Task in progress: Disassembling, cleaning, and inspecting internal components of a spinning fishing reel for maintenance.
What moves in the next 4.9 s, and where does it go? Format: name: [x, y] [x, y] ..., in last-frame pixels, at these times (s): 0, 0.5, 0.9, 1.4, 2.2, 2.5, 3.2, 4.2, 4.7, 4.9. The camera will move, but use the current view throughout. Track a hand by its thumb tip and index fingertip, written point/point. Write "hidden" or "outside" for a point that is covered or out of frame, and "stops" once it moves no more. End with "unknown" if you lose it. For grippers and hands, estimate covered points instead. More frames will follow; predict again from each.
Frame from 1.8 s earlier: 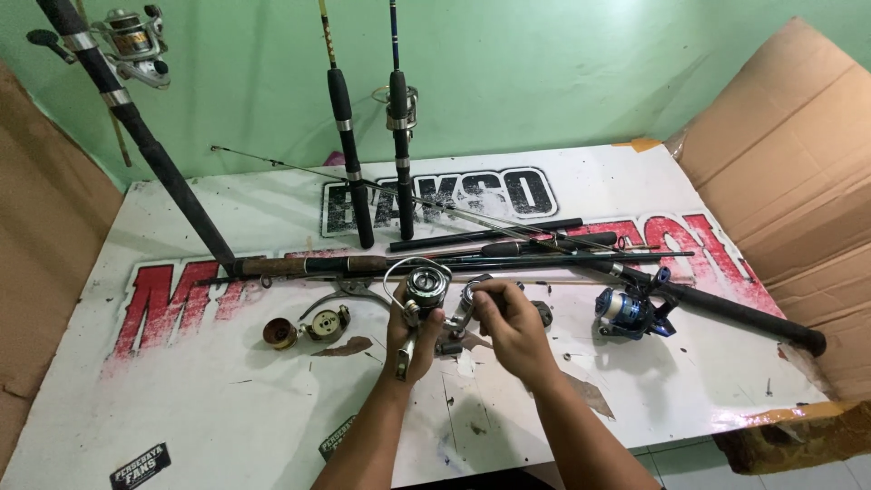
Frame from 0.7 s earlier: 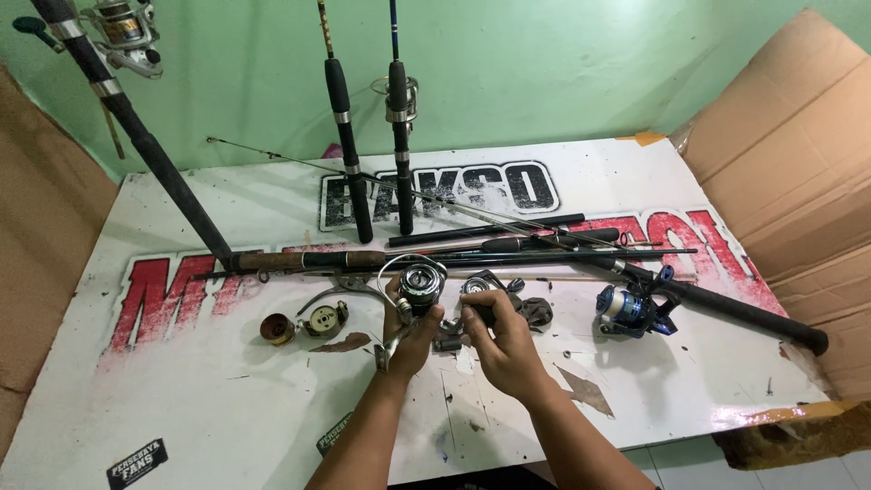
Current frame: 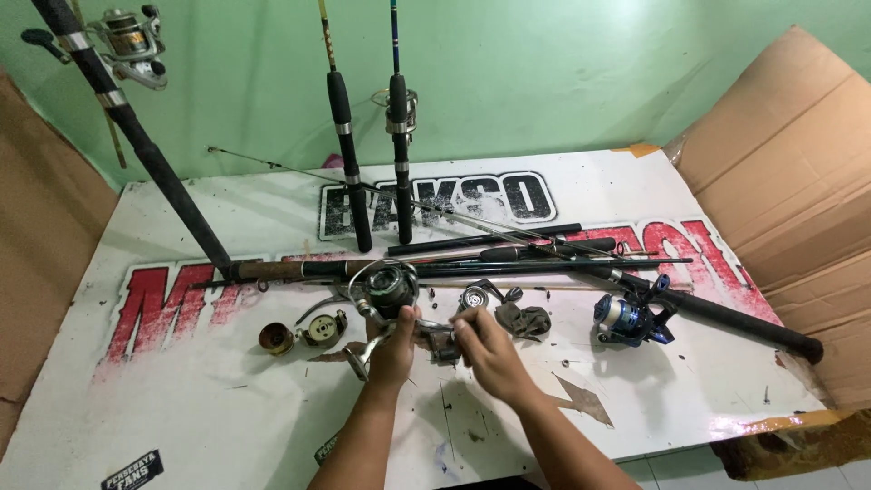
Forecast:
silver spinning reel: [389, 291] [421, 295] [413, 294] [408, 296] [426, 310] [414, 299] [411, 298] [413, 293] [405, 293] [398, 293]
reel crank handle with dark knob: [438, 328] [444, 331] [443, 342] [443, 344] [459, 342] [442, 340] stops
left hand: [408, 310]/[398, 302] [422, 311]/[410, 286] [422, 309]/[420, 290] [400, 317]/[407, 287] [426, 331]/[427, 298] [415, 313]/[431, 301] [410, 309]/[421, 294] [416, 305]/[412, 294] [401, 312]/[412, 295] [402, 311]/[407, 299]
right hand: [461, 323]/[450, 323] [450, 334]/[446, 318] [427, 386]/[427, 373] [453, 388]/[453, 379] [465, 336]/[461, 321] [435, 374]/[432, 355] [442, 368]/[441, 359] [445, 358]/[441, 339] [455, 349]/[448, 348] [450, 359]/[447, 340]

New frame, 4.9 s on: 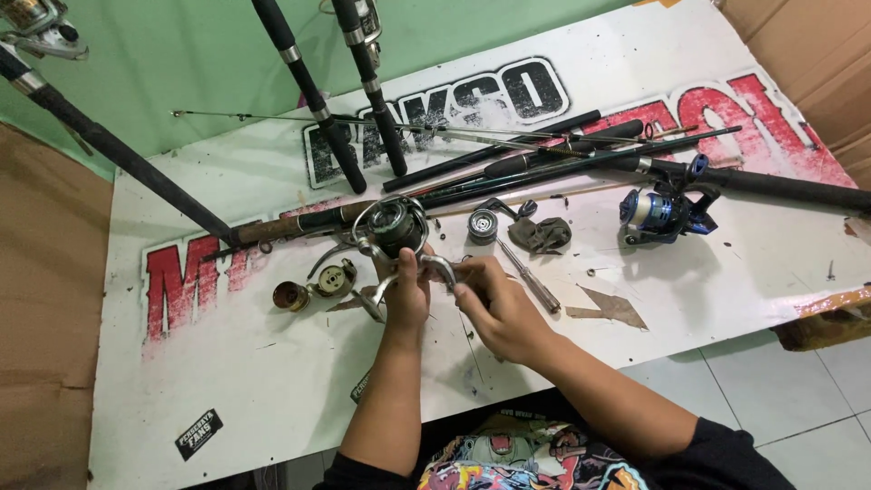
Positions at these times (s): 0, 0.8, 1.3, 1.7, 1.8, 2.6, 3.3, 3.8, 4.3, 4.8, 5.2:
silver spinning reel: [395, 227] [415, 234] [433, 242] [440, 241] [444, 237] [451, 243] [445, 231] [424, 217] [452, 219] [450, 219] [434, 229]
reel crank handle with dark knob: [444, 269] [462, 270] hidden hidden hidden hidden hidden hidden hidden hidden [456, 278]
left hand: [402, 246]/[407, 231] [400, 249]/[404, 224] [423, 266]/[404, 224] [474, 275]/[431, 214] [473, 280]/[417, 213] [452, 303]/[438, 231] [465, 256]/[461, 239] [439, 254]/[450, 249] [465, 250]/[460, 226] [467, 260]/[464, 242] [441, 263]/[440, 229]
right hand: [458, 289]/[454, 270] [484, 264]/[482, 249] [455, 268]/[459, 234] [471, 259]/[465, 236] [469, 257]/[466, 235] [446, 279]/[452, 223] [440, 264]/[450, 207] [448, 284]/[437, 270] [473, 253]/[481, 206] [460, 249]/[463, 211] [461, 278]/[453, 270]

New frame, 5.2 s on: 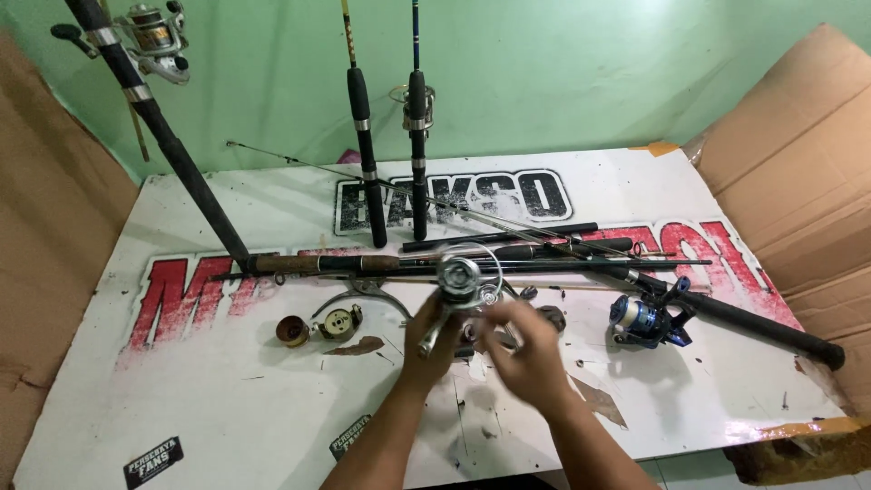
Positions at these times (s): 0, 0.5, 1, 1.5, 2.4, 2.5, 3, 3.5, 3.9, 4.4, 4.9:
silver spinning reel: [459, 283] [460, 272] [449, 270] [446, 271] [466, 280] [467, 282] [456, 284] [442, 277] [418, 265] [410, 273] [393, 275]
reel crank handle with dark knob: [471, 331] [485, 338] [485, 313] hidden hidden hidden hidden hidden [435, 315] [414, 348] [402, 351]
left hand: [461, 313]/[462, 284] [434, 310]/[450, 300] [453, 308]/[457, 305] [450, 296]/[440, 279] [465, 308]/[454, 289] [463, 309]/[450, 288] [453, 309]/[450, 290] [447, 308]/[433, 284] [420, 291]/[418, 274] [374, 299]/[411, 287] [371, 304]/[400, 284]
right hand: [480, 329]/[477, 319] [480, 303]/[494, 267] [495, 310]/[493, 298] [462, 301]/[468, 272] [478, 317]/[483, 282] [478, 317]/[483, 282] [469, 316]/[477, 284] [443, 338]/[451, 339] [525, 293]/[525, 287] [492, 288]/[487, 281] [530, 280]/[530, 270]

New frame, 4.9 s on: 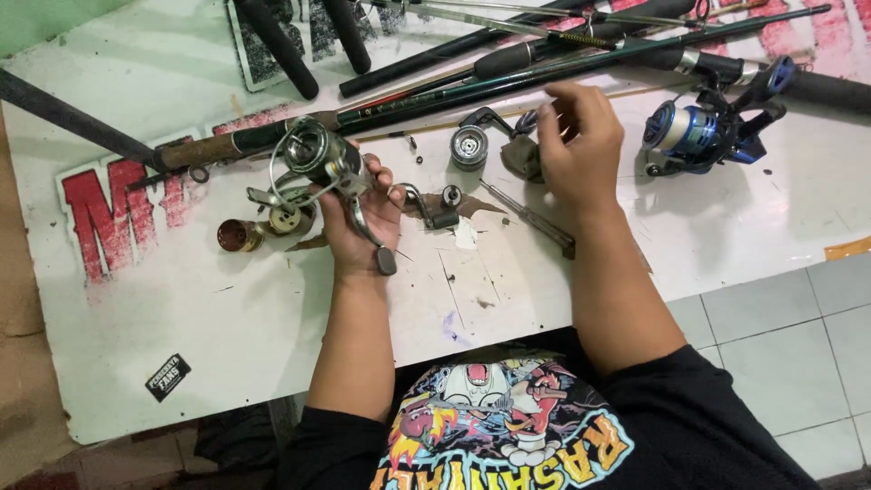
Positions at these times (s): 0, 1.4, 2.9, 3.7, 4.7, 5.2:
silver spinning reel: [318, 154] [366, 130] [405, 214] [302, 243] stops
reel crank handle with dark knob: [372, 238] [413, 192] [474, 157] [427, 181] [414, 196] [407, 202]
gray-brown cleaning rag: [523, 158] [440, 205] [509, 200] [474, 238] [428, 220] [429, 224]
left hand: [311, 190]/[351, 144] [370, 166]/[353, 142] [380, 209]/[346, 208] [427, 180]/[432, 158] [402, 188]/[435, 195] [404, 185]/[417, 216]
right hand: [545, 105]/[544, 88] [409, 207]/[415, 195] [477, 173]/[480, 178] [447, 213]/[439, 179] [439, 221]/[435, 192] [425, 211]/[417, 201]

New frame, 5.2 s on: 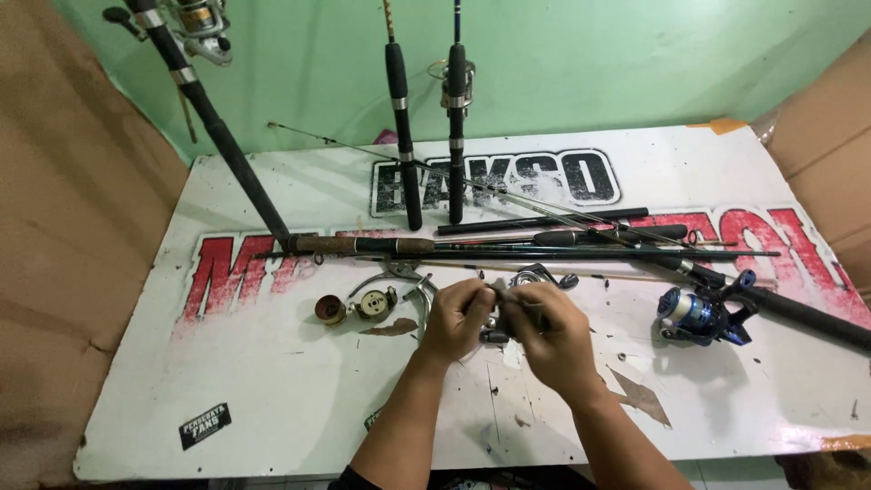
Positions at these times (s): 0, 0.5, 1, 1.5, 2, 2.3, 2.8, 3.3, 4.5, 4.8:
gray-brown cleaning rag: [514, 305] [521, 316] [516, 310] [501, 292] [508, 317] [512, 317] [527, 324] [516, 317] [524, 318] [527, 312]
left hand: [488, 290]/[487, 318] [504, 314]/[504, 290] [484, 303]/[487, 292] [487, 306]/[486, 294] [502, 310]/[495, 304] [500, 310]/[495, 304] [503, 316]/[497, 306] [502, 311]/[499, 305] stops
right hand: [501, 307]/[501, 296] [522, 308]/[518, 297] [537, 318]/[513, 273] [507, 323]/[504, 308] [513, 316]/[508, 305] [514, 315]/[508, 303] [526, 316]/[521, 305] [522, 317]/[516, 306] [529, 312]/[524, 299] [537, 309]/[532, 298]

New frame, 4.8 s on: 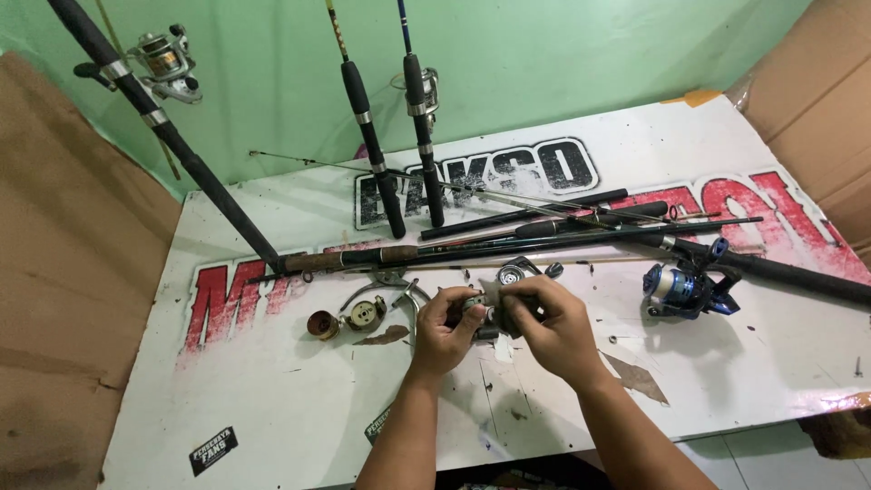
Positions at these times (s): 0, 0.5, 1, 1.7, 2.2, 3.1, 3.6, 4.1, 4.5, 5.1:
reel crank handle with dark knob: [475, 304] [473, 288] [492, 297] [489, 298] [480, 290] [477, 301] [482, 301] [487, 305] [484, 304] [481, 310]
gray-brown cleaning rag: [501, 305] [500, 291] [514, 289] [512, 294] [489, 293] [487, 290] [489, 277] [499, 275] [490, 279] [486, 282]
left hand: [483, 308]/[479, 297] [471, 304]/[470, 285] [495, 318]/[489, 295] [486, 317]/[485, 295] [481, 304]/[482, 292] [481, 311]/[468, 308] [487, 312]/[477, 306] [510, 337]/[495, 298] [503, 348]/[491, 297] [498, 358]/[493, 303]
right hand: [511, 300]/[504, 290] [500, 287]/[499, 277] [520, 279]/[517, 272] [515, 284]/[512, 278] [485, 304]/[479, 294] [488, 307]/[480, 299] [494, 295]/[488, 287] [504, 291]/[499, 281] [501, 296]/[495, 286] [495, 302]/[491, 294]

